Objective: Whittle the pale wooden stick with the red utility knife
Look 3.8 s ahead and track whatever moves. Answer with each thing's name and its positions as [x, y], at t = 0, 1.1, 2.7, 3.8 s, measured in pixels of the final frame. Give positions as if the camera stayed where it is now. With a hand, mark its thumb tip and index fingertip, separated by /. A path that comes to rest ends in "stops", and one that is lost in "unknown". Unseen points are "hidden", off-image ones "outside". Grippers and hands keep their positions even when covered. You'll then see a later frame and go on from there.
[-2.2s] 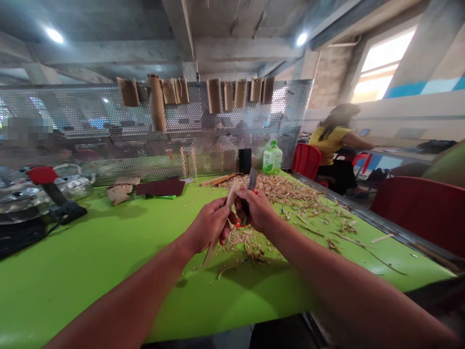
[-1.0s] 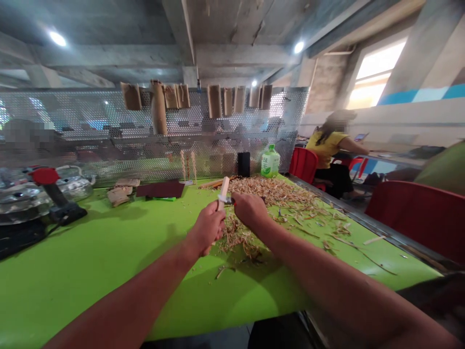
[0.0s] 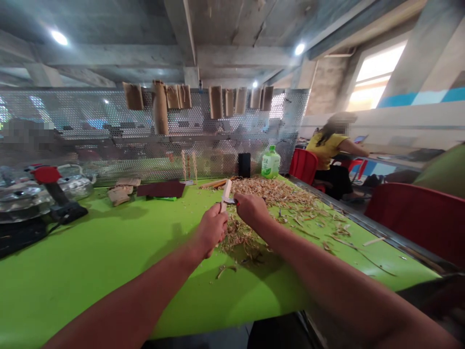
pale wooden stick: [222, 209] [236, 215] [251, 223] [227, 213]
red utility knife: [238, 203] [266, 186] [268, 186] [241, 198]
left hand: [231, 213]/[232, 212] [245, 224]/[247, 221] [252, 228]/[252, 222] [236, 215]/[234, 214]
right hand: [238, 201]/[236, 204] [264, 185]/[262, 185] [263, 188]/[261, 189] [238, 200]/[235, 199]

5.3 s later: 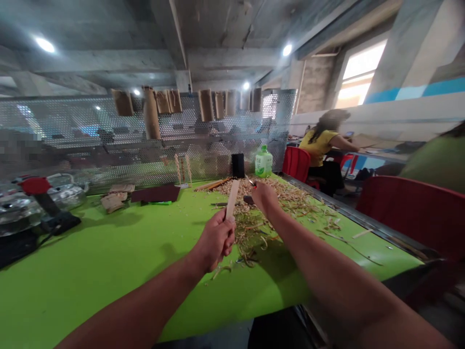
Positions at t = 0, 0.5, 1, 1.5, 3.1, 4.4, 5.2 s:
pale wooden stick: [230, 215] [224, 215] [217, 213] [215, 210] [244, 220] [247, 222] [222, 217]
red utility knife: [255, 185] [241, 192] [234, 198] [229, 205] hidden hidden [235, 199]
left hand: [237, 220]/[236, 216] [230, 218]/[232, 219] [227, 214]/[224, 216] [225, 214]/[221, 215] [249, 229]/[250, 226] [246, 227]/[248, 224] [229, 219]/[231, 215]
right hand: [252, 188]/[249, 188] [243, 193]/[238, 190] [234, 199]/[229, 195] [231, 204]/[229, 206] [250, 194]/[247, 194] [248, 194]/[247, 194] [235, 200]/[234, 203]

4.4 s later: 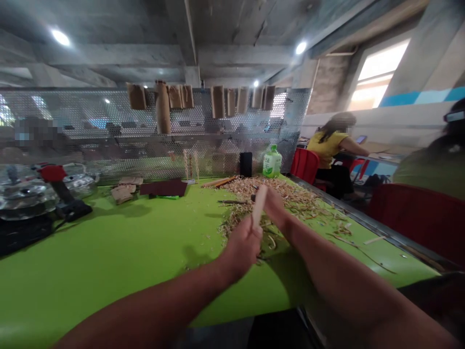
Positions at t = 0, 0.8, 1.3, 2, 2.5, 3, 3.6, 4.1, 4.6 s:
pale wooden stick: [256, 221] [231, 214] [230, 214] [225, 207] [226, 208] [244, 215] [228, 211] [233, 214] [224, 208]
red utility knife: hidden [242, 198] [241, 198] [246, 194] [239, 201] [256, 189] [240, 198] [255, 188] [235, 205]
left hand: [255, 226]/[257, 223] [238, 217]/[240, 214] [237, 216]/[238, 213] [233, 211]/[230, 212] [235, 211]/[234, 210] [255, 227]/[256, 223] [237, 214]/[234, 217] [243, 218]/[243, 216] [232, 210]/[229, 210]
right hand: [256, 193]/[255, 194] [243, 199]/[241, 202] [242, 199]/[241, 202] [245, 197]/[241, 195] [241, 200]/[239, 203] [258, 193]/[254, 191] [240, 199]/[239, 202] [256, 191]/[253, 190] [236, 205]/[234, 209]

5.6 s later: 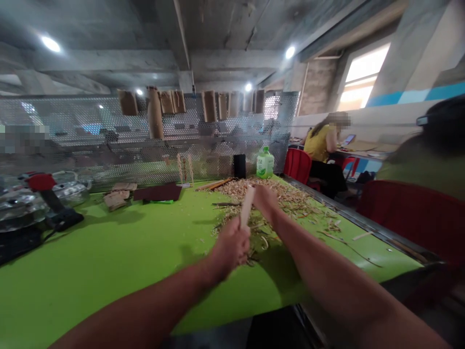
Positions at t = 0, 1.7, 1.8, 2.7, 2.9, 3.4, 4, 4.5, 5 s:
pale wooden stick: [244, 222] [224, 220] [259, 238] [222, 213] [225, 217] [225, 216] [226, 220] [221, 212] [237, 220]
red utility knife: hidden [237, 193] [258, 184] [233, 200] [237, 196] [237, 196] [250, 188] [232, 200] [254, 185]
left hand: [252, 232]/[252, 230] [240, 224]/[241, 227] [257, 238]/[255, 239] [233, 216]/[233, 212] [234, 218]/[235, 215] [233, 217]/[234, 218] [235, 219]/[237, 214] [229, 213]/[229, 216] [242, 224]/[244, 217]

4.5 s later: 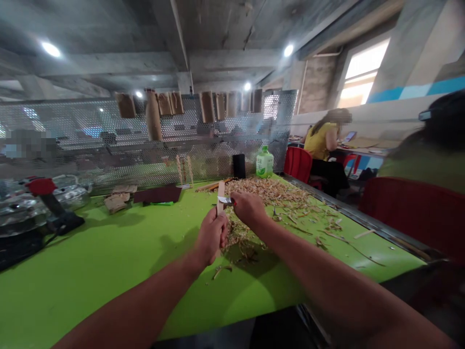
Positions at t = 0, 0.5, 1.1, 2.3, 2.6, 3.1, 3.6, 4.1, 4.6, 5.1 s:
pale wooden stick: [220, 212] [237, 220] [226, 218] [220, 219] [226, 220] [216, 209] [217, 209] [219, 210] [217, 209] [248, 225]
red utility knife: [232, 201] [253, 185] [243, 199] [250, 195] [250, 195] [230, 204] [228, 207] [245, 196] [228, 209] [234, 203]
left hand: [229, 214]/[228, 217] [241, 224]/[244, 218] [232, 215]/[236, 217] [223, 208]/[227, 202] [232, 222]/[235, 219] [225, 214]/[221, 210] [224, 213]/[222, 212] [228, 215]/[226, 216] [225, 214]/[224, 213] [247, 231]/[246, 229]
right hand: [234, 200]/[232, 203] [252, 188]/[250, 190] [232, 193]/[232, 196] [238, 189]/[246, 192] [238, 188]/[245, 192] [229, 206]/[227, 208] [230, 207]/[228, 210] [242, 199]/[240, 199] [230, 208]/[229, 211] unknown

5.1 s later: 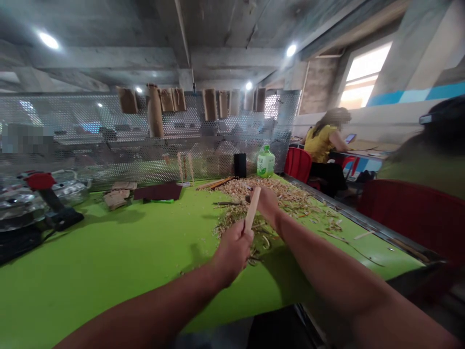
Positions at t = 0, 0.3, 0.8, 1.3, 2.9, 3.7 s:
pale wooden stick: [248, 224] [220, 209] [211, 205] [216, 208] [246, 219] [219, 207]
left hand: [247, 229]/[246, 228] [225, 213]/[224, 216] [218, 206]/[218, 207] [224, 213]/[220, 209] [248, 227]/[248, 227] [228, 212]/[225, 214]

